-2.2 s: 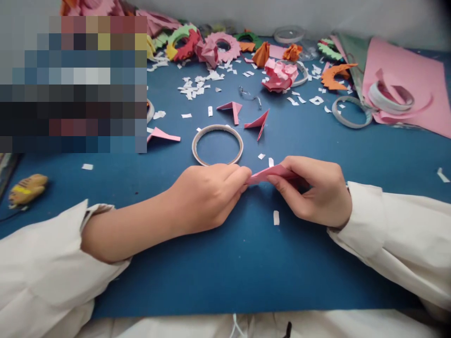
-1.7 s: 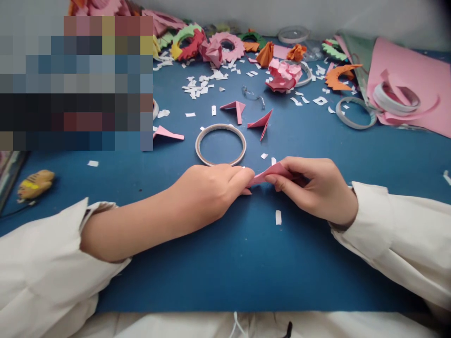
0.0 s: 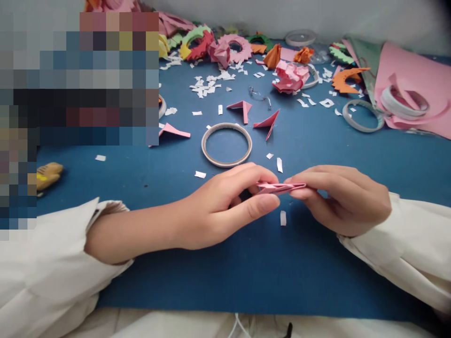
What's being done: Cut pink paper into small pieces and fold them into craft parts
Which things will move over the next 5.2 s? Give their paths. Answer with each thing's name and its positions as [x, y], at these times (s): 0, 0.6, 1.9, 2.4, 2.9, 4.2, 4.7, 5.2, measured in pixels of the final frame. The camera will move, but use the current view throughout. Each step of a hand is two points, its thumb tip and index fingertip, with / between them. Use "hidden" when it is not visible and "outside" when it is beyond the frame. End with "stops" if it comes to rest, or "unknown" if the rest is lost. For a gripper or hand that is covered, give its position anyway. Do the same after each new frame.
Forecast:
joined pink folded paper pieces: [277, 188] [271, 193] [270, 191] [273, 188] [275, 186] [274, 184] [276, 190] [262, 194]
left hand: [276, 198]/[280, 197] [259, 199]/[259, 220] [268, 193]/[251, 222] [267, 186]/[258, 216] [270, 187]/[257, 216] [270, 190]/[255, 216] [262, 198]/[264, 211] [238, 167]/[232, 166]
right hand: [293, 196]/[285, 194] [284, 195]/[281, 211] [277, 198]/[285, 200] [273, 197]/[270, 191] [270, 199]/[274, 198] [271, 198]/[278, 204] [279, 200]/[284, 211] [266, 219]/[270, 186]

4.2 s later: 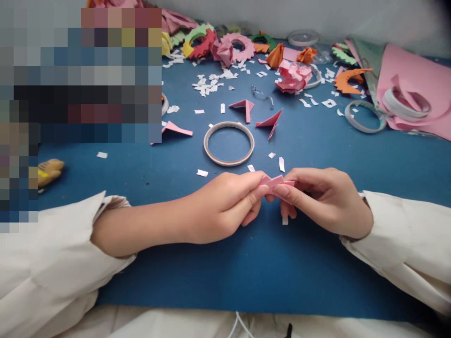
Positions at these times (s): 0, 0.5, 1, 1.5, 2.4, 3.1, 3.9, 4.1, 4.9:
joined pink folded paper pieces: [276, 183] [279, 189] [264, 193] [263, 193] [268, 193] stops
thin white tape roll: [229, 144] [229, 144] [231, 143] [241, 146] [247, 152] [262, 146] [266, 180] [259, 155] [230, 131]
left hand: [273, 188]/[258, 214] [265, 197]/[267, 210] [240, 165]/[234, 165] [251, 169]/[250, 174] [250, 184]/[262, 190] [253, 190]/[269, 196] [275, 214]/[285, 217] [270, 175]/[276, 186] [236, 155]/[247, 150]
right hand: [274, 197]/[280, 203] [282, 199]/[287, 210] [268, 218]/[272, 185] [276, 195]/[266, 174] [277, 195]/[260, 167] [282, 190]/[268, 185] [302, 207]/[281, 209] [297, 215]/[285, 236] [272, 187]/[259, 157]

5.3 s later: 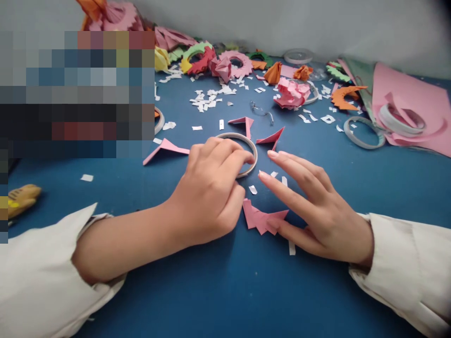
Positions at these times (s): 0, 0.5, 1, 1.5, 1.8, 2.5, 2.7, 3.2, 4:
left hand: [238, 179]/[254, 169] [270, 214]/[277, 221] [265, 225]/[278, 235] [267, 221]/[281, 234] [267, 216]/[277, 233] [271, 215]/[281, 237] [268, 214]/[278, 236] [267, 214]/[279, 226] [267, 219]/[274, 232]
right hand: [274, 217]/[260, 180] [292, 290]/[268, 204] unknown

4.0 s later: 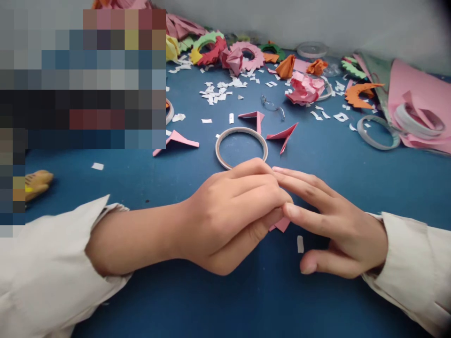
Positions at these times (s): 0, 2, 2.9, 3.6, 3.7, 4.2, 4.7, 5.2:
joined pink folded paper pieces: [281, 224] [281, 224] [281, 224] [281, 224] [281, 224] [265, 210] [264, 184] [259, 179]
left hand: [282, 215]/[287, 228] [276, 219]/[273, 211] [253, 204]/[271, 214] [256, 205]/[279, 213] [256, 206]/[282, 210] [266, 182]/[278, 164] [292, 192]/[275, 215] [283, 180]/[272, 209]
right hand: [300, 277]/[282, 208] [348, 220]/[297, 207] [319, 264]/[277, 230] [308, 292]/[272, 225] [307, 290]/[273, 225] [305, 270]/[277, 220] [302, 231]/[273, 209] [295, 237]/[275, 196]

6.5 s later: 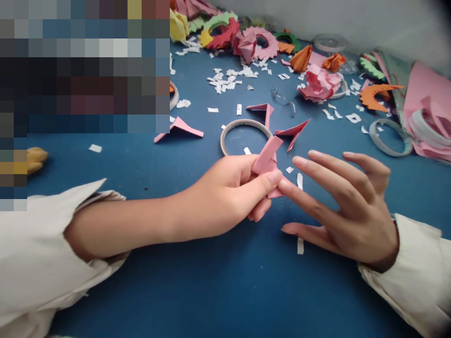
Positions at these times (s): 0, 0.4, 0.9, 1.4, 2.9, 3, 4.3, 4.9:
joined pink folded paper pieces: [268, 167] [268, 163] [270, 165] [274, 171] [285, 172] [287, 175] [290, 177] [275, 159]
left hand: [286, 174]/[277, 196] [287, 172]/[274, 197] [289, 174]/[279, 197] [290, 174]/[278, 204] [290, 185]/[303, 194] [294, 188]/[306, 195] [293, 189]/[283, 218] [292, 176]/[274, 193]
right hand: [283, 224]/[278, 185] [281, 221]/[275, 182] [284, 227]/[282, 183] [283, 233]/[292, 183] [302, 205]/[316, 195] [303, 200]/[313, 196] [295, 195]/[298, 193] [286, 227]/[284, 193]

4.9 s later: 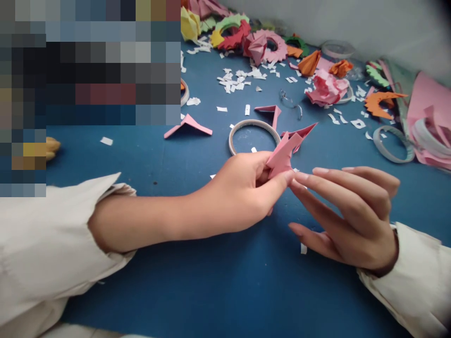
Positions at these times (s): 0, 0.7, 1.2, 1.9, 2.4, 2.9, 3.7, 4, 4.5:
joined pink folded paper pieces: [283, 160] [287, 161] [300, 179] [270, 179] [282, 192] [289, 181] [293, 200] [292, 195] [295, 189]
V-shaped pink folded paper piece: [302, 134] [302, 134] [308, 141] [343, 147] [332, 160] [350, 211] [320, 205] [320, 199] [331, 195]
left hand: [300, 177]/[281, 192] [295, 167]/[303, 172] [301, 192]/[283, 217] [296, 215]/[255, 217] [274, 187]/[262, 179] [282, 192]/[270, 192] [292, 214]/[271, 204] [299, 232]/[279, 188] [282, 197]/[271, 195]
right hand: [291, 226]/[290, 194] [319, 163]/[308, 137] [316, 155]/[311, 145] [325, 155]/[337, 158] [322, 163]/[330, 165] [321, 206]/[324, 207] [307, 204]/[306, 206] [304, 200]/[309, 205] [311, 194]/[318, 199]

